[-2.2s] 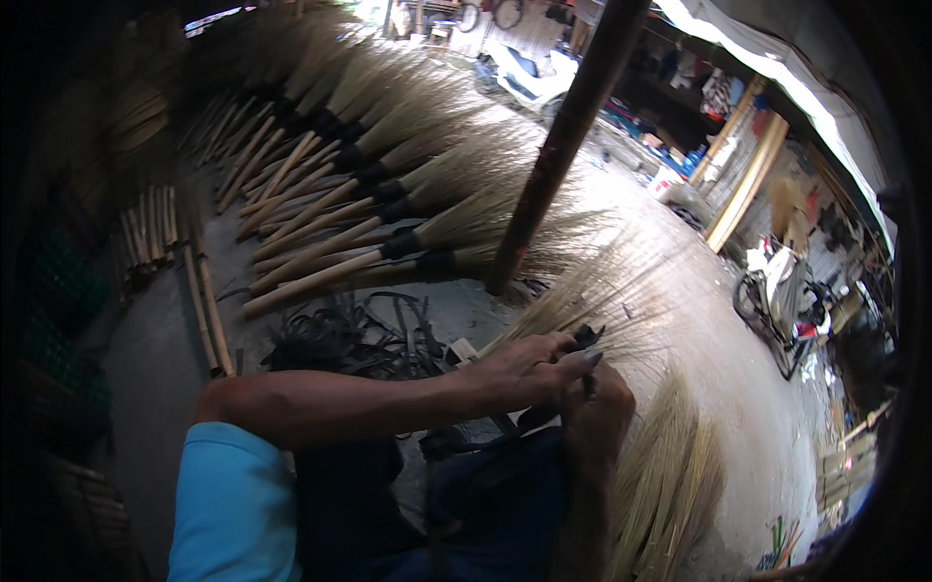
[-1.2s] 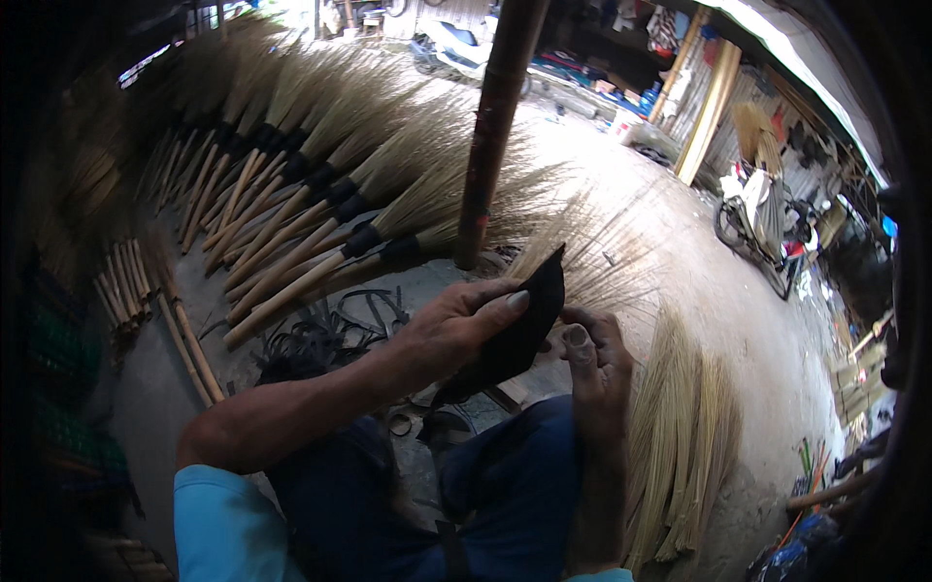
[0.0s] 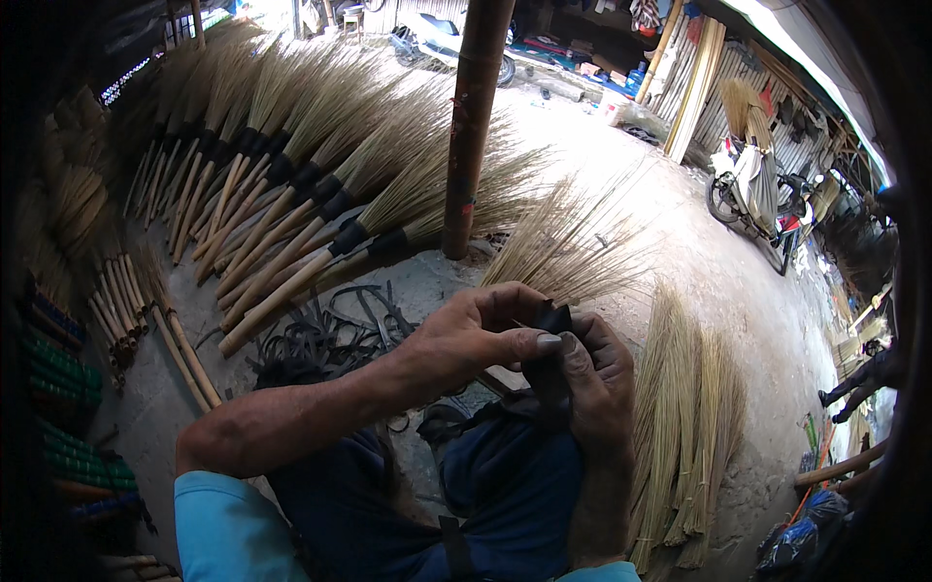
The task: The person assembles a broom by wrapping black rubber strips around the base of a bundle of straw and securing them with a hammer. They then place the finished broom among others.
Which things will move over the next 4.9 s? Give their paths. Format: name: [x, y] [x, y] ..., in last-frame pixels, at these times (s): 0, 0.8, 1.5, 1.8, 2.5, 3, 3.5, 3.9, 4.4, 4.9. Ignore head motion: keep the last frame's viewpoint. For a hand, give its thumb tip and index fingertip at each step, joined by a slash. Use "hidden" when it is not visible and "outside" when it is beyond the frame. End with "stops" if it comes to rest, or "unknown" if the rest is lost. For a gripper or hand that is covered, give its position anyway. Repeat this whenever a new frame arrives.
wide black rubber strip: [548, 371] [534, 366] [531, 372] [538, 357] [536, 368] [544, 367] [551, 363] [574, 358] [539, 339] [547, 358]
left hand: [550, 337]/[553, 317] [531, 342]/[536, 333] [529, 346]/[542, 340] [524, 327]/[544, 322] [519, 353]/[518, 346] [513, 378]/[499, 378] [517, 397]/[487, 405] [524, 371]/[506, 365] [548, 369]/[549, 344] [545, 380]/[539, 387]
right hand: [563, 332]/[546, 331] [537, 353]/[528, 337] [534, 358]/[528, 341] [542, 348]/[534, 334] [550, 335]/[539, 330] [567, 328]/[556, 322] [581, 319]/[569, 316] [585, 315]/[569, 313] [549, 337]/[533, 324] [564, 326]/[552, 322]

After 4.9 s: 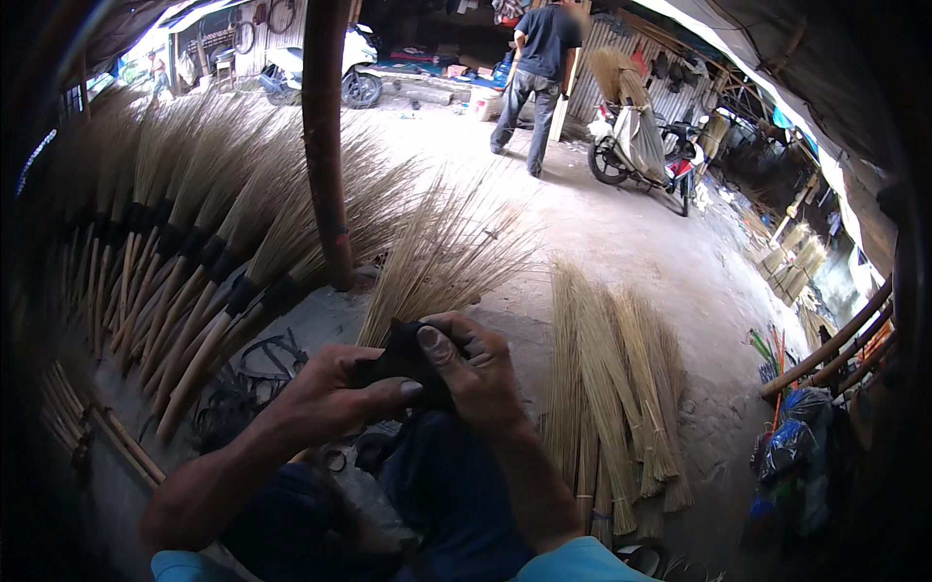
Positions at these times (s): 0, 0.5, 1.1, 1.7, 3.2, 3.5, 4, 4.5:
wide black rubber strip: [412, 367] [408, 372] [445, 367] [411, 394] [395, 383] [392, 380] [412, 353] [428, 360]
left hand: [412, 388]/[415, 396] [397, 393]/[390, 416] [394, 403]/[392, 418] [378, 369]/[395, 349] [372, 353]/[375, 351] [375, 342]/[380, 342] [373, 319]/[377, 318] [386, 333]/[401, 337]
right hand: [420, 333]/[412, 331] [422, 330]/[415, 330] [438, 318]/[429, 316] [399, 361]/[391, 349] [397, 355]/[392, 350] [404, 347]/[400, 342] [428, 325]/[419, 330] [437, 318]/[425, 318]

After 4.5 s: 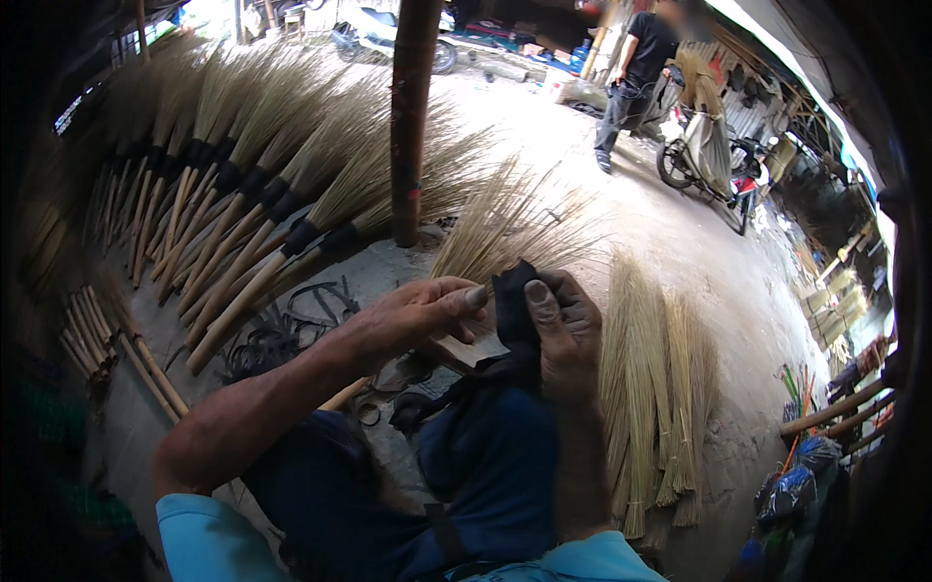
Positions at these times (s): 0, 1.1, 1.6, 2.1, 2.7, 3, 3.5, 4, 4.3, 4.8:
wide black rubber strip: [514, 323] [504, 326] [513, 320] [491, 323] [494, 315] [502, 321] [529, 318] [501, 323] [502, 319] [497, 311]
left hand: [480, 287]/[481, 297] [487, 338]/[476, 354] [459, 325]/[452, 320] [504, 331]/[504, 284] [498, 324]/[487, 320] [488, 331]/[479, 327] [459, 319]/[451, 308] [501, 319]/[506, 285] [484, 314]/[478, 311] [486, 308]/[486, 293]
right hand: [531, 282]/[517, 280] [520, 286]/[511, 284] [519, 285]/[506, 283] [497, 304]/[486, 289] [499, 307]/[492, 290] [515, 293]/[510, 280] [541, 277]/[533, 267] [518, 293]/[504, 282] [524, 285]/[512, 279] [520, 283]/[510, 277]

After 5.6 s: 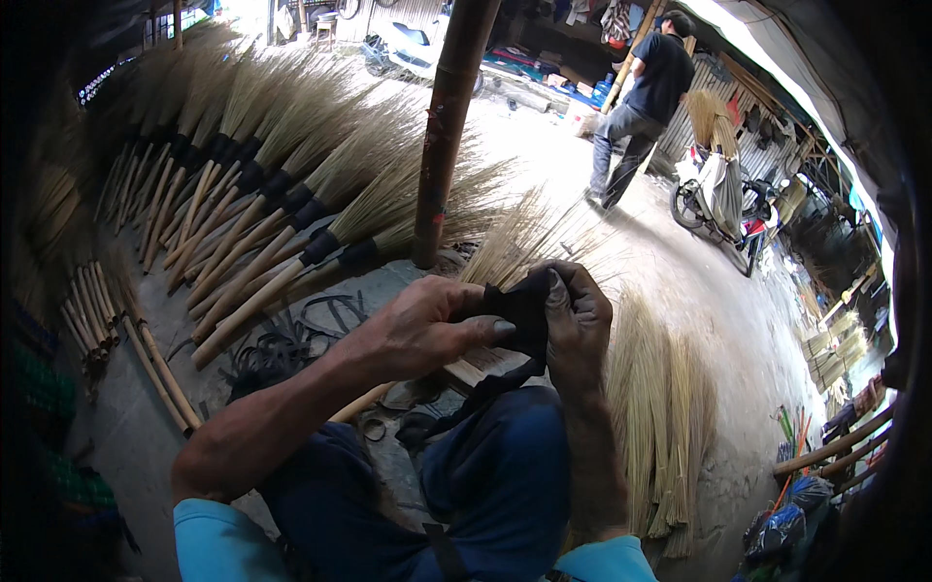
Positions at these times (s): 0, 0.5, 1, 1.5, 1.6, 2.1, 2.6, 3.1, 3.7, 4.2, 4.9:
wide black rubber strip: [524, 323] [557, 330] [545, 339] [454, 419] [444, 426] [438, 429] [434, 433] [436, 432] [435, 434] [433, 433] [425, 432]
straw broom with bamboo handle: [488, 269] [488, 269] [488, 269] [404, 331] [409, 331] [419, 330] [423, 339] [432, 347] [417, 340] [418, 346] [423, 332]
left hand: [507, 328]/[506, 331] [475, 315]/[462, 338] [422, 297]/[417, 293] [393, 377]/[380, 349] [410, 382]/[397, 346] [421, 380]/[406, 343] [434, 375]/[416, 352] [440, 388]/[424, 360] [429, 382]/[412, 351] [430, 387]/[414, 358] [424, 385]/[409, 347]
right hand: [543, 276]/[532, 274] [574, 265]/[560, 271] [557, 268]/[550, 270] [469, 381]/[467, 387] [458, 390]/[456, 396] [453, 395]/[449, 402] [447, 403]/[443, 411] [450, 406]/[445, 413] [450, 408]/[445, 414] [447, 405]/[442, 411] [438, 412]/[434, 415]

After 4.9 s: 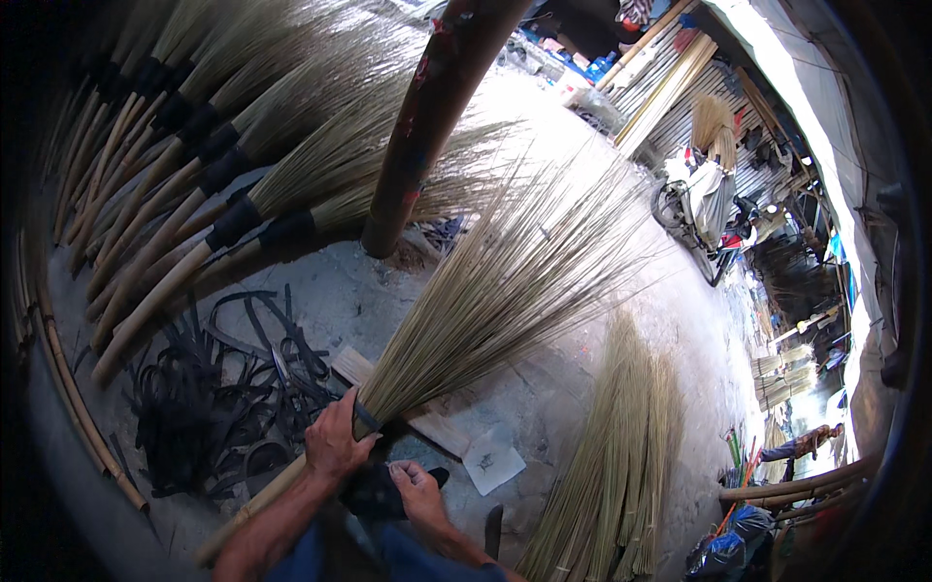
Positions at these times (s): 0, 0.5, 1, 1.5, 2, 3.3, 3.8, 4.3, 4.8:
wide black rubber strip: [376, 492] [373, 489] [377, 466] [368, 462] [370, 459] [414, 466] stops
straw broom with bamboo handle: [379, 400] [375, 400] [372, 404] [369, 400] [370, 400] [360, 399] [360, 398] [365, 402] [368, 401]
left hand: [374, 437]/[353, 387] [376, 434]/[349, 384] [341, 407]/[343, 378] [362, 415]/[348, 384] [363, 417]/[349, 386] [360, 409]/[348, 386] [357, 412]/[346, 390] stops
right hand: [392, 468]/[385, 468] [387, 453]/[385, 452] [388, 429]/[386, 430] [383, 416]/[381, 418] [384, 419]/[384, 423] [487, 481]/[489, 476] [484, 468]/[488, 463] [487, 462]/[492, 456] [498, 453]/[501, 450]

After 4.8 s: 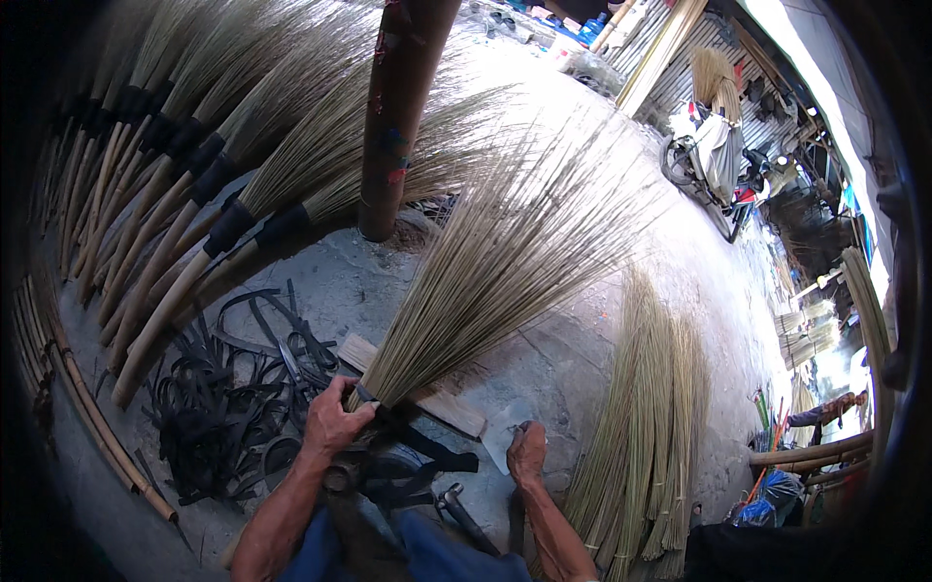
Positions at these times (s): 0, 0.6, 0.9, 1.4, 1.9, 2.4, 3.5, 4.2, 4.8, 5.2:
wide black rubber strip: [425, 445] [420, 450] [418, 449] [428, 450] [423, 450] [396, 451] [390, 458] [396, 453] [392, 457] [386, 460]
left hand: [372, 405]/[355, 382] [379, 406]/[358, 379] [378, 405]/[359, 379] [374, 402]/[361, 374] [382, 404]/[364, 377] [385, 406]/[363, 374] [384, 410]/[373, 391] [384, 409]/[372, 391] [385, 409]/[379, 397] [381, 412]/[376, 398]
right hand: [519, 430]/[522, 427] [525, 427]/[525, 422] [522, 428]/[525, 424] [524, 426]/[530, 427] [515, 418]/[512, 423] [405, 407]/[413, 408] [396, 408]/[406, 407] [400, 407]/[407, 406] [393, 407]/[403, 404] [382, 409]/[390, 400]

